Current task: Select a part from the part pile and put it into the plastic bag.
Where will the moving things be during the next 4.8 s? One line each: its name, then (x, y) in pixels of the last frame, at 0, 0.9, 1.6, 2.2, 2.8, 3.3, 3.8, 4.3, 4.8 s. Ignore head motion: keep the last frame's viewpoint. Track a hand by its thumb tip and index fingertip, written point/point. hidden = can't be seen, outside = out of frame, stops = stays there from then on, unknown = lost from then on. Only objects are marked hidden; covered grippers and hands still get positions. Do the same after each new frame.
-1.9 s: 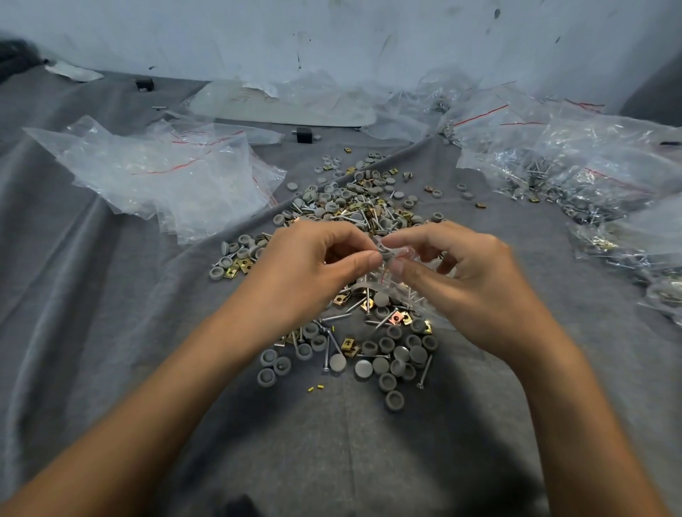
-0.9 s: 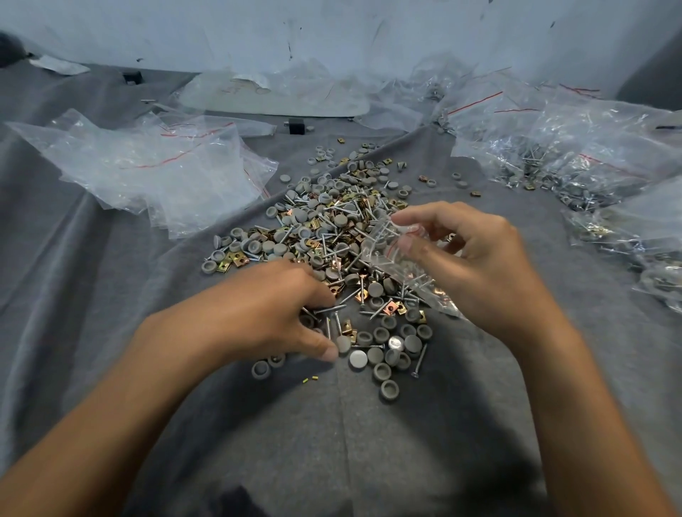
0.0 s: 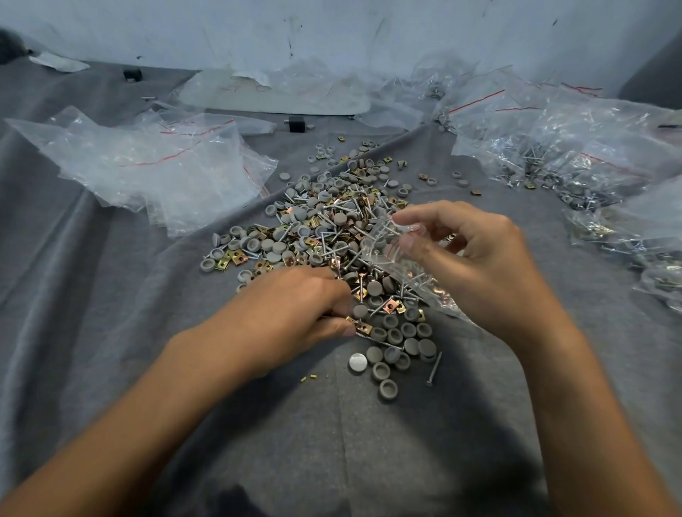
clear zip bag with red line: (410, 269) (401, 268) (402, 270) (425, 258) (404, 262) (401, 274) stops
bunch of grey round caps: (264, 359) (264, 359) (264, 359) (264, 359) (264, 359) (264, 359) (269, 357) (290, 308) (311, 260)
left hand: (360, 328)/(348, 318) (347, 255)/(342, 257) (332, 321)/(325, 315) (317, 299)/(306, 304) (326, 253)/(314, 261) (336, 247)/(331, 250) (299, 360)/(300, 326) (343, 339)/(342, 316) (331, 277)/(328, 265)
right hand: (402, 241)/(392, 220) (391, 245)/(383, 225) (389, 246)/(381, 229) (427, 217)/(421, 198) (400, 238)/(390, 209) (389, 244)/(381, 216) stops

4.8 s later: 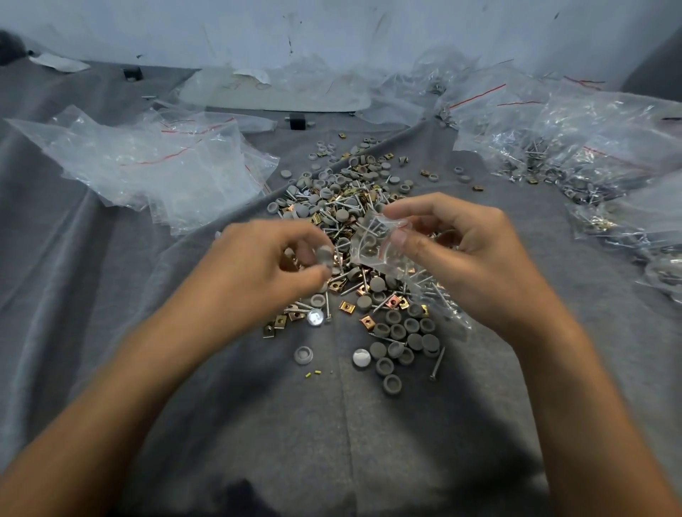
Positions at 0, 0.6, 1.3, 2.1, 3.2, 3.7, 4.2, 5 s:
clear zip bag with red line: (407, 267) (405, 270) (408, 266) (409, 267) (412, 270) (411, 264) (403, 280) (484, 232)
grey round cap: (304, 355) (304, 355) (304, 355) (308, 339) hidden hidden hidden hidden
left hand: (334, 273)/(331, 261) (354, 254)/(379, 204) (335, 320)/(321, 298) (311, 324)/(312, 314) (371, 237)/(368, 210) (373, 359)/(362, 350) (362, 252)/(354, 256) (373, 303)/(370, 283)
right hand: (393, 238)/(383, 214) (390, 237)/(380, 214) (395, 237)/(387, 215) (399, 237)/(389, 212) (394, 239)/(385, 218) (400, 236)/(391, 212) (383, 263)/(384, 238) (532, 175)/(522, 153)

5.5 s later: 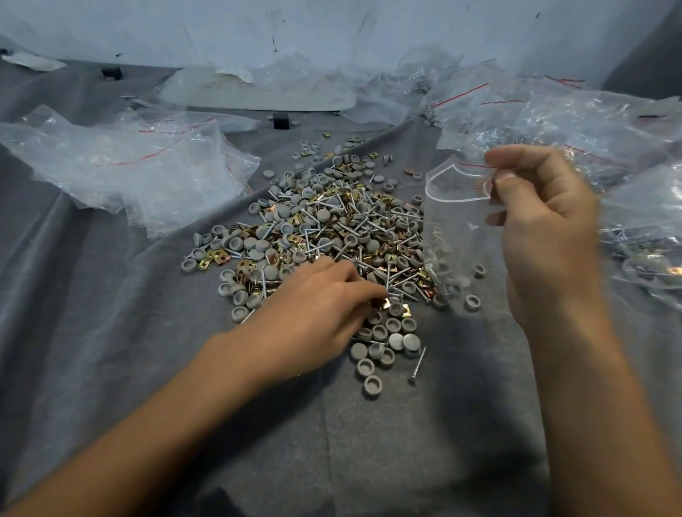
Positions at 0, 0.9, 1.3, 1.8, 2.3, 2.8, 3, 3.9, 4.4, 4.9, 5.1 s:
clear zip bag with red line: (456, 232) (450, 228) (438, 235) (406, 255) (399, 259) (389, 259) (388, 260) (398, 259) (381, 262) (396, 261) (395, 261)
left hand: (377, 306)/(395, 282) (400, 327)/(409, 301) (394, 328)/(377, 316) (337, 239)/(332, 227) (348, 231)/(345, 217) (357, 242)/(370, 210) (342, 235)/(366, 209) (321, 320)/(319, 308) (337, 234)/(344, 225) (354, 270)/(344, 270) (344, 341)/(355, 326)
right hand: (500, 175)/(490, 155) (493, 175)/(478, 158) (477, 181)/(459, 165) (416, 206)/(395, 199) (406, 213)/(386, 205) (398, 215)/(377, 210) (398, 216)/(377, 211) (406, 214)/(386, 209) (389, 224)/(369, 219) (401, 219)/(379, 213) (402, 217)/(380, 212)

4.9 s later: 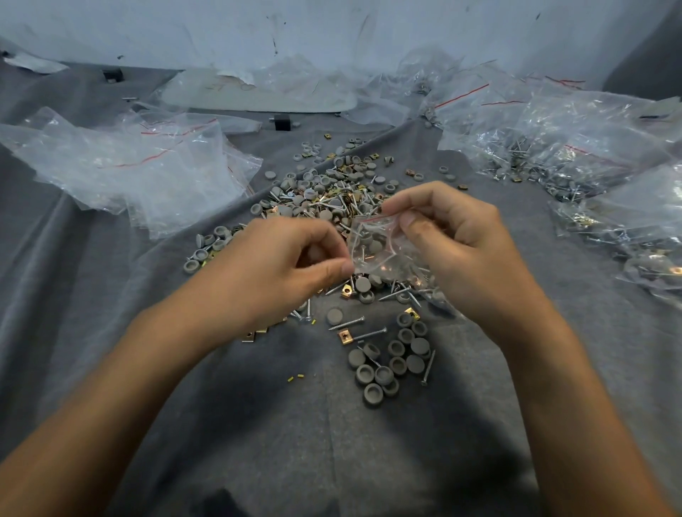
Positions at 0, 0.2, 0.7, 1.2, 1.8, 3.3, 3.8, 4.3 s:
clear zip bag with red line: (400, 261) (399, 262) (382, 265) (401, 260) (404, 263) (398, 265) (384, 267) (399, 236)
left hand: (358, 270)/(347, 271) (347, 342)/(359, 326) (335, 268)/(324, 275) (326, 275)/(324, 278) (330, 282)/(327, 281) (325, 270)/(318, 276) (341, 220)/(327, 240) (370, 208)/(383, 173)
right hand: (405, 220)/(383, 214) (405, 217)/(383, 213) (390, 231)/(368, 227) (408, 213)/(388, 206) (407, 215)/(389, 209) (394, 220)/(385, 213) (378, 236)/(367, 229) (448, 175)/(429, 165)

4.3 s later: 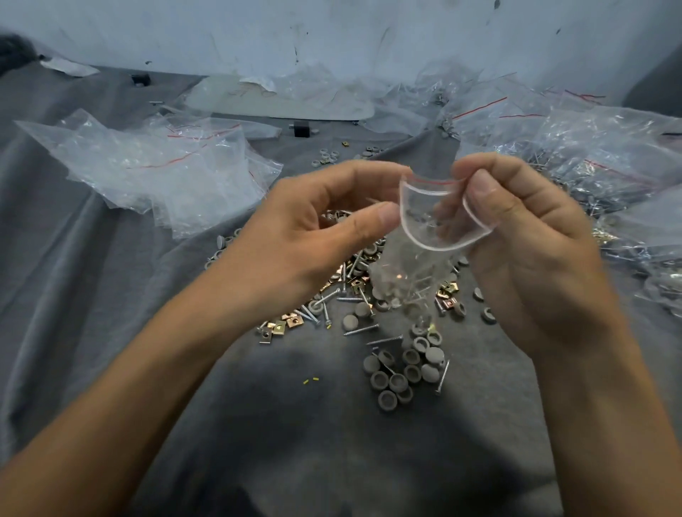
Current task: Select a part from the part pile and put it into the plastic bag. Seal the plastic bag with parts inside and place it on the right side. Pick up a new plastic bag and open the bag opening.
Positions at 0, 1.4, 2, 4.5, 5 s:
clear zip bag with red line: (421, 245) (375, 263) (364, 252) (676, 234) (676, 234)
left hand: (394, 217)/(407, 183) (385, 210)/(386, 210) (381, 202)/(383, 198) unknown
right hand: (472, 187)/(454, 177) (396, 215)/(401, 207) (396, 222)/(403, 210) unknown

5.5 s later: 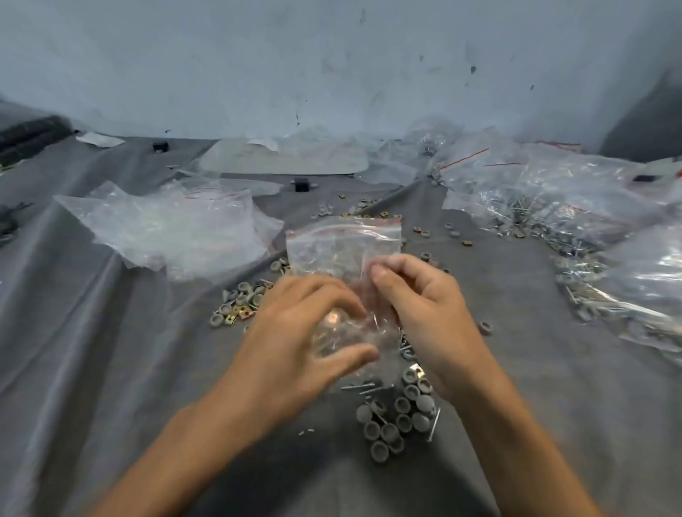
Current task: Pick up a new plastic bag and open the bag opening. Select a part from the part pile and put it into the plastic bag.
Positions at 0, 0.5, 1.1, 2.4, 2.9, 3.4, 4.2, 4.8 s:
clear zip bag with red line: (343, 279) (322, 326) (318, 349) (366, 265) (431, 261) (541, 237) (414, 309) (373, 336)
left hand: (385, 350)/(366, 322) (307, 291)/(308, 294) (341, 360)/(308, 301) (320, 326)/(308, 272) (327, 340)/(341, 307) (363, 326)/(386, 297) (359, 311)/(349, 311) (354, 327)/(352, 328)
right hand: (373, 267)/(361, 277) (372, 270)/(377, 231) (355, 285)/(358, 319) (452, 237)/(438, 253) (493, 212)/(479, 216) (549, 231)/(573, 192) (418, 304)/(406, 277) (370, 322)/(357, 298)

